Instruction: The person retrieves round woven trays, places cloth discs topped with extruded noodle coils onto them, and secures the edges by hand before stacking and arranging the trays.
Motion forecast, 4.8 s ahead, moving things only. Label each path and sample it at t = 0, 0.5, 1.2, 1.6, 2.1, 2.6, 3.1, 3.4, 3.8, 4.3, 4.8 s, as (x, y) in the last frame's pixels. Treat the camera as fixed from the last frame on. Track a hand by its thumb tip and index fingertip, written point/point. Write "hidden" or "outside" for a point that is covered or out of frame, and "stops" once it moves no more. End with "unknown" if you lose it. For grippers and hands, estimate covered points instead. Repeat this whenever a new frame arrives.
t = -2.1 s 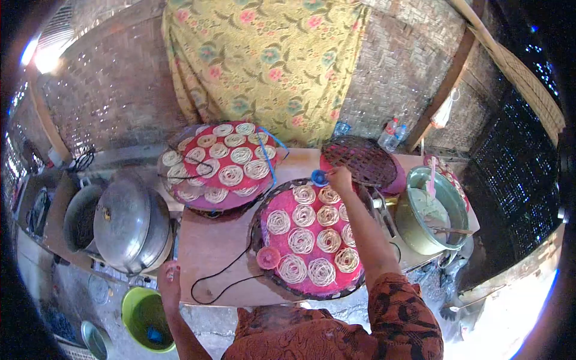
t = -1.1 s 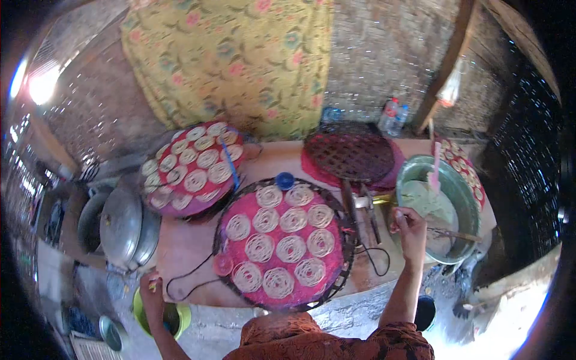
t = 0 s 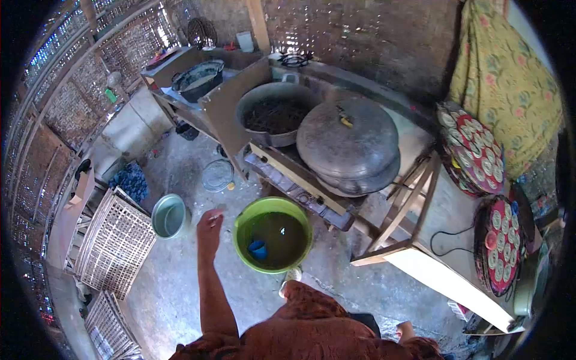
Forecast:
small green cup: hidden hidden (224, 100) (225, 94) (203, 81) (233, 173) (355, 273) (462, 272) (532, 266) (521, 267) (521, 269)
left hand: (222, 218)/(220, 213) (153, 152)/(153, 153) (217, 103)/(218, 102) (222, 89)/(223, 89) (199, 79)/(200, 79) (232, 165)/(232, 163) (357, 261)/(358, 257) (471, 262)/(469, 258) (537, 258)/(537, 256) (525, 262)/(524, 260) (536, 247)/(536, 242)
right hand: (393, 333)/(394, 334) (312, 205)/(313, 208) (256, 215)/(262, 215) (240, 198)/(243, 200) (233, 253)/(233, 258) (242, 295)/(246, 296) outside (356, 358)/(356, 357) (451, 359)/(450, 359) (523, 302)/(521, 302) (528, 233)/(525, 231)

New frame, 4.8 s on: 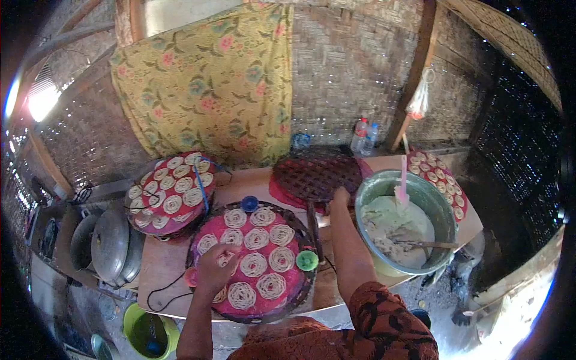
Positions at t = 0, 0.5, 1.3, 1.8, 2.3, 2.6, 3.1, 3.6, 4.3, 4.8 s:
dark round woven tray: (317, 175) (299, 154) (244, 255) (247, 259) (249, 257) (256, 256) stops
red cloth disc with noodle coils: (439, 182) (439, 182) (439, 182) (439, 182) (439, 182) (439, 182) (439, 182) (439, 182) (439, 182) (452, 192)
left hand: (237, 257)/(235, 250) (155, 278)/(154, 271) (189, 276)/(177, 258) (192, 277)/(177, 258) (191, 279)/(179, 259) (172, 272)/(158, 254) (147, 243)/(142, 226) (359, 226)/(347, 209) (462, 176)/(460, 173) (419, 187)/(415, 188)
right hand: (340, 188)/(335, 188) (330, 183)/(329, 181) (302, 286)/(299, 281) (303, 287)/(310, 278) (309, 287)/(316, 280) (333, 248)/(335, 244) (410, 273)/(407, 269) (508, 222)/(505, 223) (479, 202)/(477, 203) (466, 195)/(466, 200)

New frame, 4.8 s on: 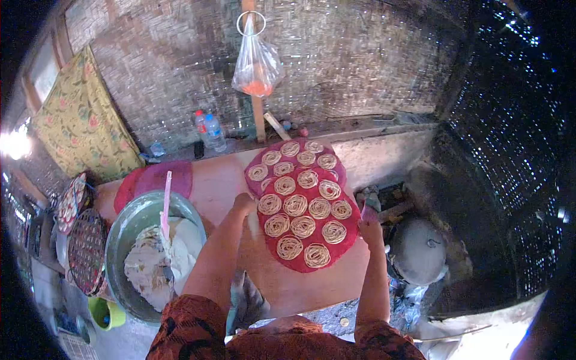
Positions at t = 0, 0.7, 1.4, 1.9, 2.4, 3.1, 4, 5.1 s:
red cloth disc with noodle coils: (306, 219) (308, 218) (257, 217) (53, 243) (75, 238) (81, 240) (86, 237) (86, 237)
left hand: (255, 202)/(251, 203) (260, 211)/(255, 216) (182, 151)/(181, 156) (25, 235)/(28, 238) (61, 252)/(63, 253) (69, 262)/(70, 263) (51, 267)/(49, 262) (240, 161)/(234, 160)
right hand: (359, 221)/(361, 228) (357, 222)/(359, 226) (377, 159)/(377, 159) (47, 190)/(53, 185) (83, 202)/(87, 201) (97, 208)/(100, 205) unknown

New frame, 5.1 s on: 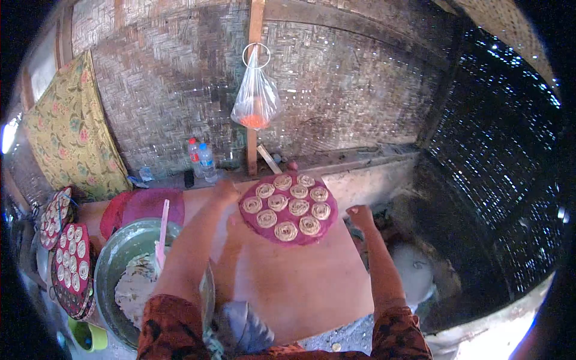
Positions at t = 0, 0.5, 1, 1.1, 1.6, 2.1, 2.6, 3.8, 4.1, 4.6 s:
purple cloth disc with noodle coils: (288, 209) (288, 208) (289, 207) (288, 209) (293, 206) (143, 262) hidden (48, 276) (48, 275) (53, 277)
left hand: (237, 193)/(231, 192) (238, 216)/(235, 220) (246, 213)/(243, 217) (245, 215)/(241, 219) (251, 197)/(238, 200) (67, 210)/(70, 208) unknown
right hand: (348, 210)/(349, 213) (334, 199)/(333, 200) (334, 196)/(333, 197) (332, 200)/(332, 201) (331, 188)/(332, 188) (227, 205)/(229, 193) unknown

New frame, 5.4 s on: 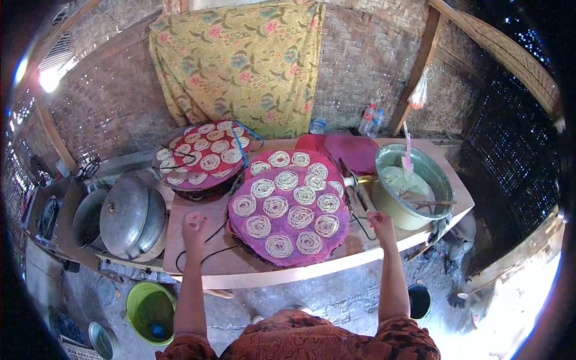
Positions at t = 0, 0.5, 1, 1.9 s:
left hand: (207, 220)/(200, 215) (187, 242)/(181, 238) (197, 233)/(194, 228) (156, 295)/(150, 293)
right hand: (369, 216)/(368, 215) (514, 311)/(512, 297) unknown

